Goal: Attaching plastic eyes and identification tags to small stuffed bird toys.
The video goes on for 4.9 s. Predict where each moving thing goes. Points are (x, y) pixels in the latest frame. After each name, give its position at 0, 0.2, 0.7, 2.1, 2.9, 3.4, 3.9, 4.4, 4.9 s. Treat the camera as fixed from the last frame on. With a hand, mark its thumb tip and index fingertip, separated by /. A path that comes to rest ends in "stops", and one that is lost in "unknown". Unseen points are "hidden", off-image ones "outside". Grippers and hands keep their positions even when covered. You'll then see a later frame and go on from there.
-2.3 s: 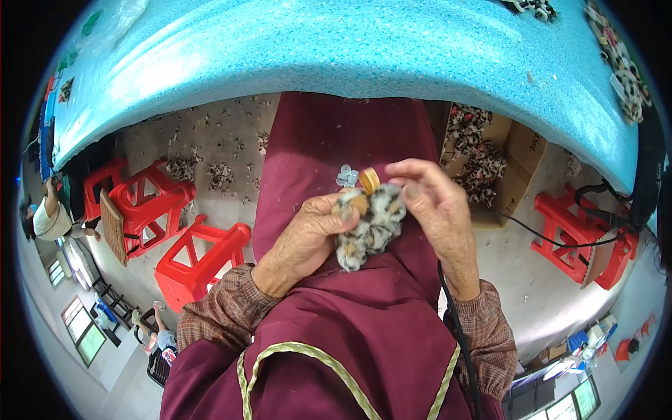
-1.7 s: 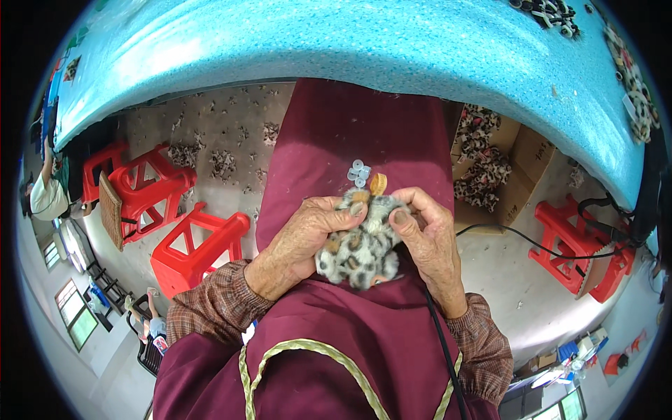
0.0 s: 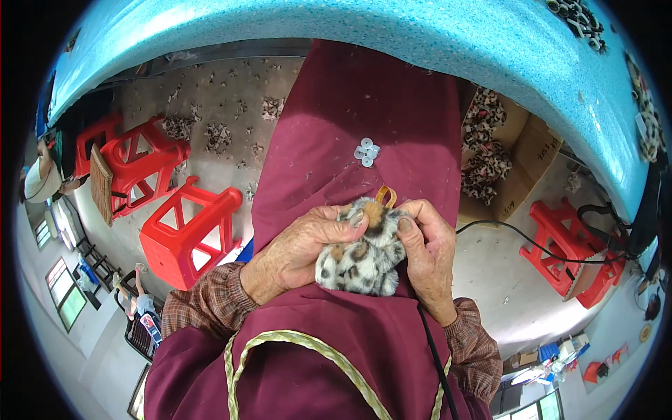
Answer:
spotted plush toy with orange loop: (360, 249) (361, 248) (342, 221) (357, 191) (358, 222) (369, 223) (363, 237) (317, 286) (344, 297)
plastic toy eye: hidden hidden hidden (505, 191) (382, 209) hidden hidden hidden hidden
left hand: (361, 217)/(383, 217) (355, 219)/(380, 214) (339, 190)/(356, 186) (342, 155)/(366, 150) (358, 187)/(371, 185) (375, 236)/(374, 208) (361, 240)/(366, 218) (318, 276)/(300, 269) (336, 296)/(341, 283)
right hand: (398, 216)/(398, 224) (398, 217)/(396, 226) (599, 112)/(595, 105) (500, 193)/(506, 180) (388, 210)/(388, 198) (389, 220)/(388, 218) (398, 220)/(399, 194) (344, 306)/(343, 296) (394, 172)/(390, 166)

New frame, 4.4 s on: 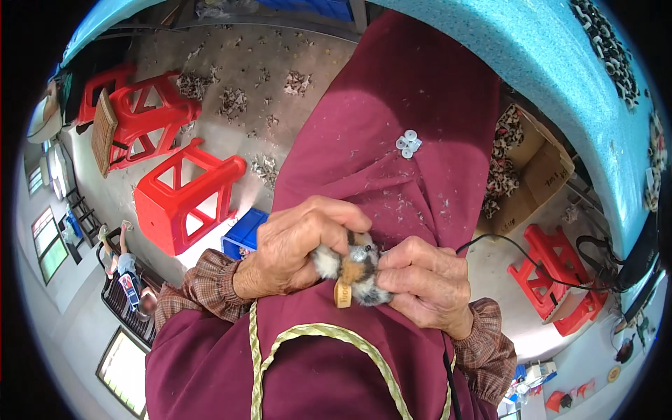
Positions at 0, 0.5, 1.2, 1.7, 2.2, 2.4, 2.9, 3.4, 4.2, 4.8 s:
spotted plush toy with orange loop: (354, 269) (376, 283) (368, 280) (360, 276) (359, 267) (357, 256) (361, 254) (366, 234) (368, 217) (375, 214)
translucent plastic washer: hidden hidden (381, 177) (357, 253) (354, 245) (359, 236) hidden hidden hidden hidden
left hand: (355, 258)/(343, 249) (366, 281)/(377, 268) (350, 281)/(368, 273) (336, 278)/(354, 269) (336, 268)/(355, 255) (353, 243)/(357, 214) (368, 253)/(363, 231) (367, 240)/(367, 209) (372, 236)/(383, 210) (377, 223)/(388, 193)
right hand: (375, 292)/(380, 281) (432, 170)/(429, 163) (381, 179)/(383, 168) (364, 256)/(356, 243) (363, 247)/(352, 238) (368, 237)/(359, 229) (371, 266)/(370, 245) (386, 229)/(383, 209) (380, 179)/(386, 171) (457, 186)/(450, 181)

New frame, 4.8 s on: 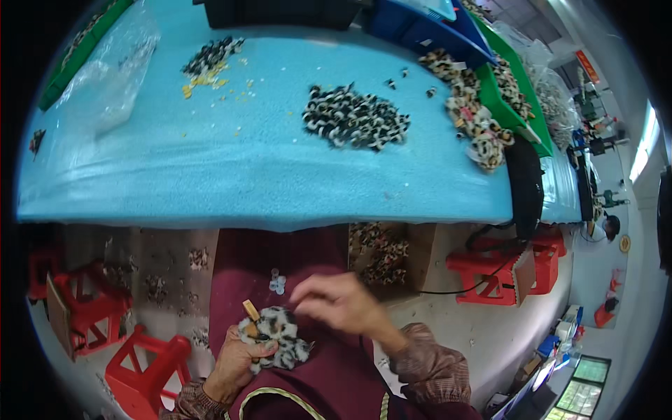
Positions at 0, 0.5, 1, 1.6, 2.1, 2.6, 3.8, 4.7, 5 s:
spotted plush toy with orange loop: (273, 338) (268, 325) (263, 327) (271, 328) (273, 327) (282, 330) (278, 341) (273, 372) (273, 378)
plastic toy eye: (262, 337) hidden hidden (264, 323) hidden hidden hidden hidden hidden
plastic toy eye: hidden (396, 134) (406, 176) (305, 310) (291, 326) hidden hidden hidden hidden
left hand: (276, 343)/(274, 322) (270, 326)/(269, 311) (264, 327)/(267, 308) (272, 326)/(277, 314) (280, 330)/(277, 316) (290, 342)/(279, 328) (283, 345)/(275, 329) (272, 375)/(272, 360) (281, 381)/(270, 363)
right hand: (303, 297)/(299, 296) (401, 141)/(399, 127) (409, 166)/(401, 164) (306, 314)/(298, 301) (294, 329)/(287, 319) (299, 329)/(297, 325) (291, 334)/(288, 327) (291, 362)/(291, 352) (282, 361)/(277, 353)

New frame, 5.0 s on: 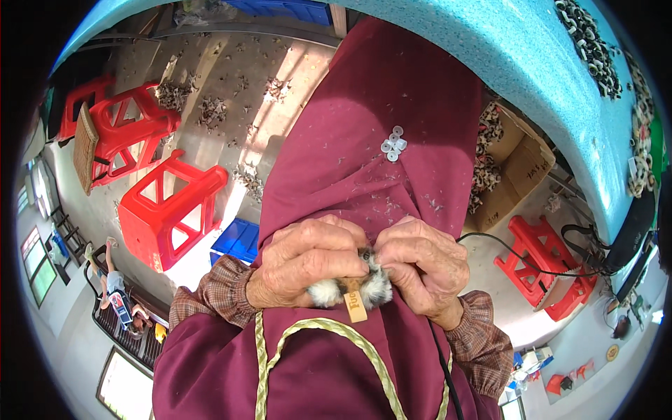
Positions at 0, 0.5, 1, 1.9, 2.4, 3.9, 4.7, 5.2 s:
spotted plush toy with orange loop: (355, 282) (351, 272) (347, 278) (351, 264) (354, 266) (350, 238) (351, 232) (363, 229)
left hand: (360, 288)/(367, 264) (356, 281)/(342, 262) (344, 283)/(341, 262) (362, 260)/(354, 247) (355, 268)/(354, 254) (348, 225)/(358, 195) (356, 223)/(354, 200) (349, 221)/(369, 208)
right hand: (376, 261)/(380, 250) (387, 287)/(389, 284) (369, 271)/(379, 268) (366, 271)/(373, 262) (406, 126)/(401, 119) (368, 215)/(365, 205) (363, 231)/(369, 215) (381, 192)/(384, 192)

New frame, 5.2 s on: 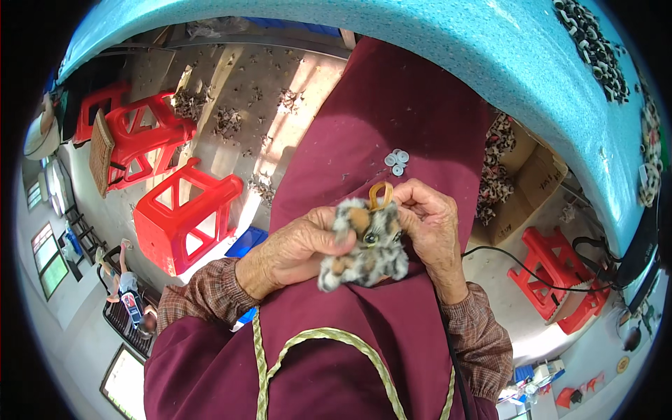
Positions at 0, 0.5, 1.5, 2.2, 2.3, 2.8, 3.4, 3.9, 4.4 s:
spotted plush toy with orange loop: (365, 244) (368, 251) (381, 254) (385, 252) (384, 251) (383, 253) (368, 216) (358, 210) (367, 218)
plastic toy eye: (371, 238) (376, 246) (400, 234) (403, 228) (406, 229) (395, 216) (381, 200) stops
plastic toy eye: (398, 237) (403, 239) (413, 242) (415, 238) (416, 239) (406, 226) (395, 209) stops
plastic toy eye: hidden hidden hidden hidden hidden hidden hidden (605, 91) (554, 212)
left hand: (350, 237)/(371, 224) (356, 234)/(379, 221) (364, 217)/(389, 220) (369, 208)/(394, 223) (371, 214)/(393, 223) (369, 221)/(389, 221) (360, 186)/(374, 179) (345, 180)/(363, 174) (360, 186)/(375, 189)
right hand: (385, 207)/(388, 207) (389, 211)/(391, 209) (393, 206)/(388, 206) (397, 201)/(392, 203) (400, 201)/(396, 201) (404, 204)/(401, 206) (623, 125)/(626, 118) (608, 95)/(609, 82) (559, 213)/(560, 207)

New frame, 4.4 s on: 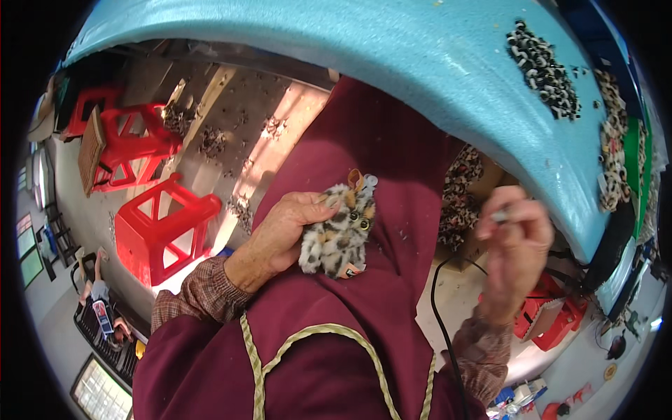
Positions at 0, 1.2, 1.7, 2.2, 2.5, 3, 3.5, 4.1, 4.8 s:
spotted plush toy with orange loop: (337, 231) (355, 210) (363, 245) (338, 266) (337, 257) (336, 258) (320, 270) (333, 287) (330, 284)
plastic toy eye: (499, 216) hidden hidden hidden hidden (324, 267) hidden hidden hidden
left hand: (332, 203)/(345, 206) (353, 220)/(357, 201) (343, 248)/(367, 234) (305, 260)/(318, 260) (303, 276)/(302, 271) (305, 285)/(313, 277) (304, 252)/(304, 244) (326, 278)/(331, 273) (321, 283)/(325, 271)
right hand: (504, 217)/(504, 212) (367, 217)/(369, 215) (388, 230)/(385, 206) (355, 293)/(353, 287) (350, 303)/(346, 302) (357, 296)/(347, 292) (332, 285)/(338, 266) (379, 180)/(378, 173) (332, 253)/(328, 246)

